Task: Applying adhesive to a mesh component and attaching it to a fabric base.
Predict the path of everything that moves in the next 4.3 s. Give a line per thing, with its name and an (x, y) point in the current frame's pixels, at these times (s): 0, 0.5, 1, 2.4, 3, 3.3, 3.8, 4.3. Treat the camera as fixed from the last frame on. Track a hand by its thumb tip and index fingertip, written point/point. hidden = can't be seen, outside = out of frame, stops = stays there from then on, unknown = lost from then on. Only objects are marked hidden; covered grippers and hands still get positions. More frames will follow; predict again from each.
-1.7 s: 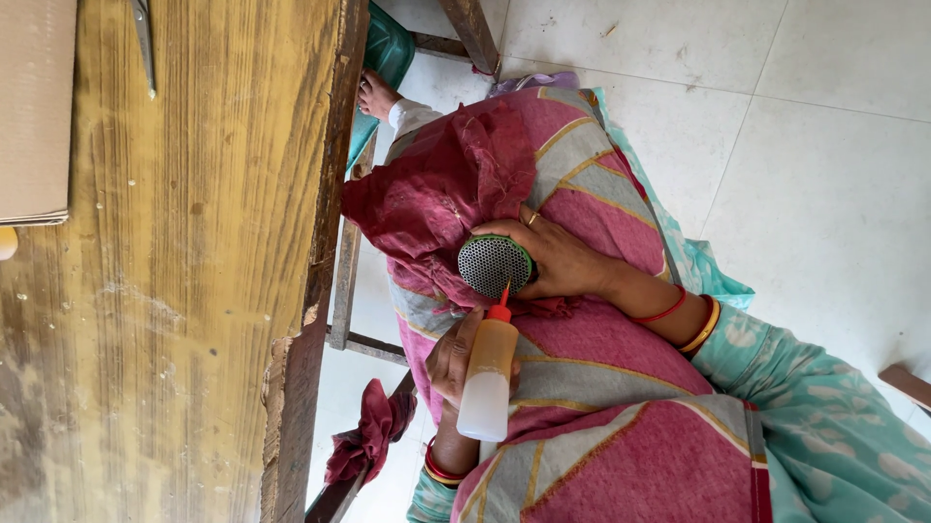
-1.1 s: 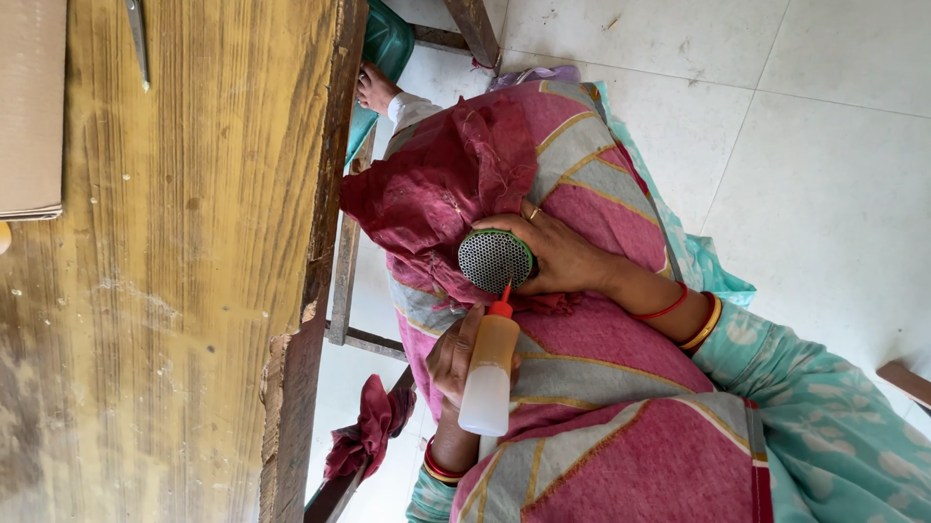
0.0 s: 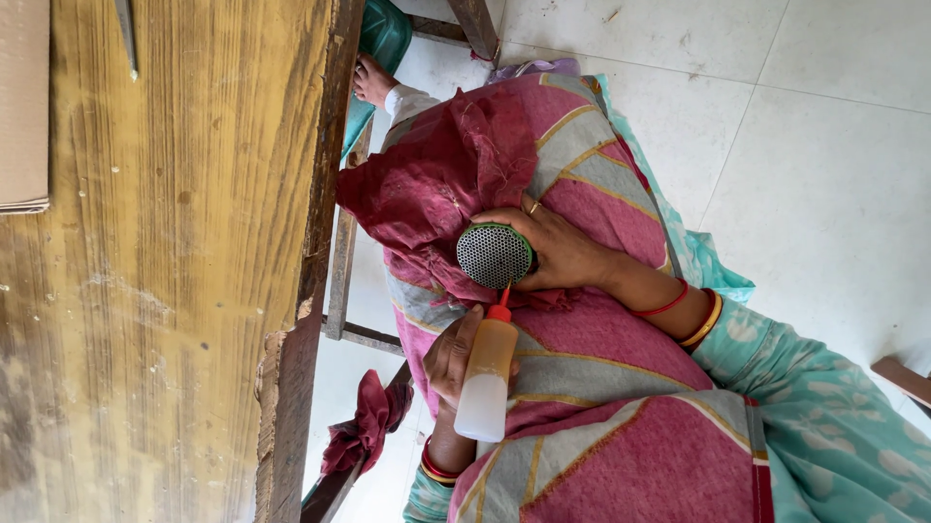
glue squeeze bottle with red nozzle: (487, 372) (486, 378) (485, 373) (505, 356) (502, 354) (490, 363) (482, 340) (485, 341)
left hand: (521, 352)/(474, 311) (522, 357)/(472, 313) (514, 358)/(475, 314) (532, 334)/(488, 301) (527, 332)/(481, 294) (524, 337)/(490, 306) (510, 318)/(471, 284) (514, 323)/(478, 286)

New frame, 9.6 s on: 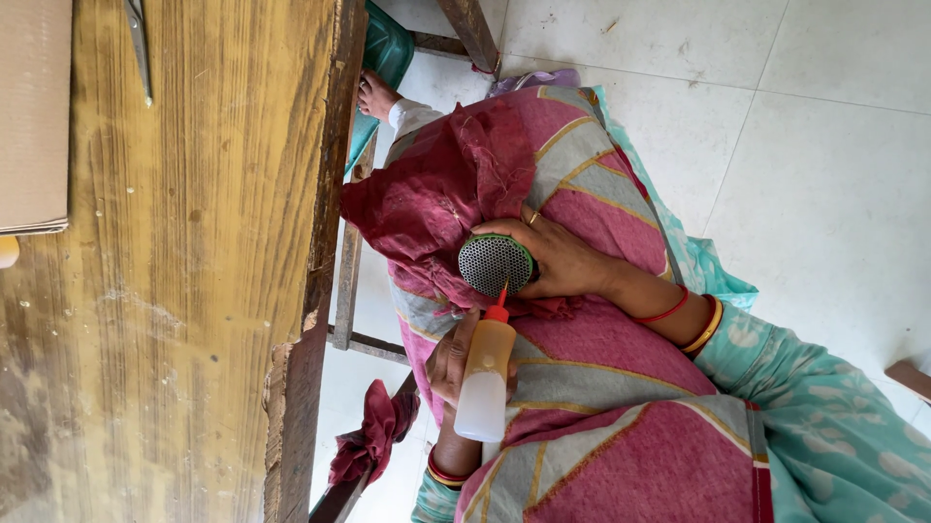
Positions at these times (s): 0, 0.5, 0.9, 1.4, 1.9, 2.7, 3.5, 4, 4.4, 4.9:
glue squeeze bottle with red nozzle: (486, 372) (486, 375) (485, 375) (485, 377) (485, 379) (480, 388) (485, 348) stops
left hand: (517, 354)/(474, 315) (515, 355)/(479, 322) (514, 356)/(476, 321) (514, 359)/(471, 318) (513, 362)/(471, 321) (515, 366)/(471, 322) (511, 323)/(471, 297) (510, 324)/(467, 297) (515, 332)/(475, 304) (513, 328)/(469, 295)

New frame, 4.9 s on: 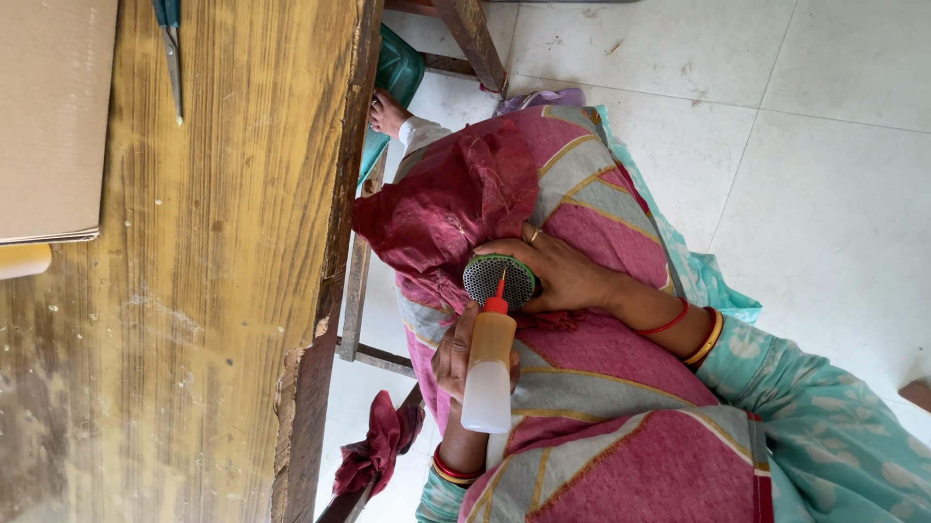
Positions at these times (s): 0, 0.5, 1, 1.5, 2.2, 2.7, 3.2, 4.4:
glue squeeze bottle with red nozzle: (490, 363) (489, 367) (489, 363) (489, 366) (489, 370) (489, 374) (489, 373) (488, 382)
left hand: (514, 339)/(471, 307) (515, 343)/(478, 312) (514, 340)/(476, 312) (514, 342)/(474, 311) (515, 351)/(473, 317) (517, 355)/(474, 320) stops

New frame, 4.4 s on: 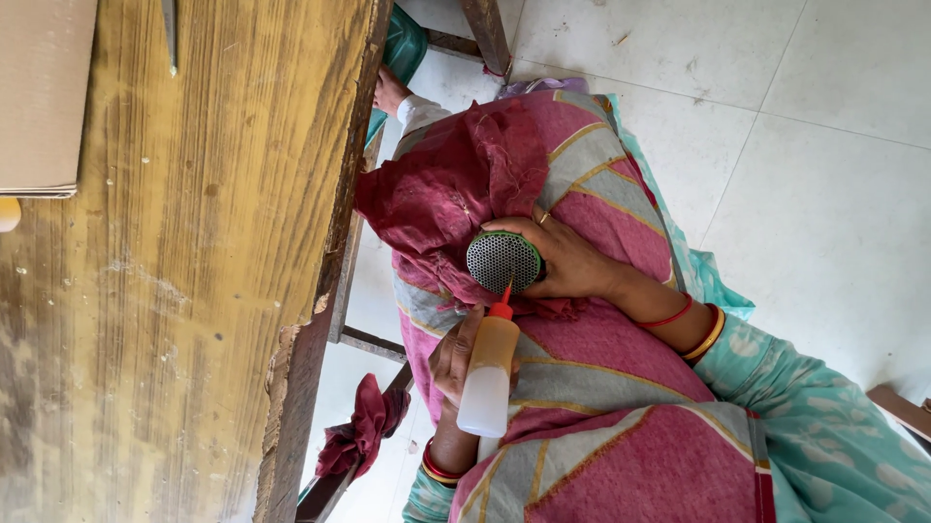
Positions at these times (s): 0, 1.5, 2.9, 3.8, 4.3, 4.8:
glue squeeze bottle with red nozzle: (490, 369) (489, 369) (477, 375) (484, 347) stops
left hand: (518, 347)/(476, 308) (518, 350)/(473, 313) (513, 359)/(475, 319) (515, 318)/(477, 291) (516, 316)/(477, 288) (517, 316)/(483, 295)

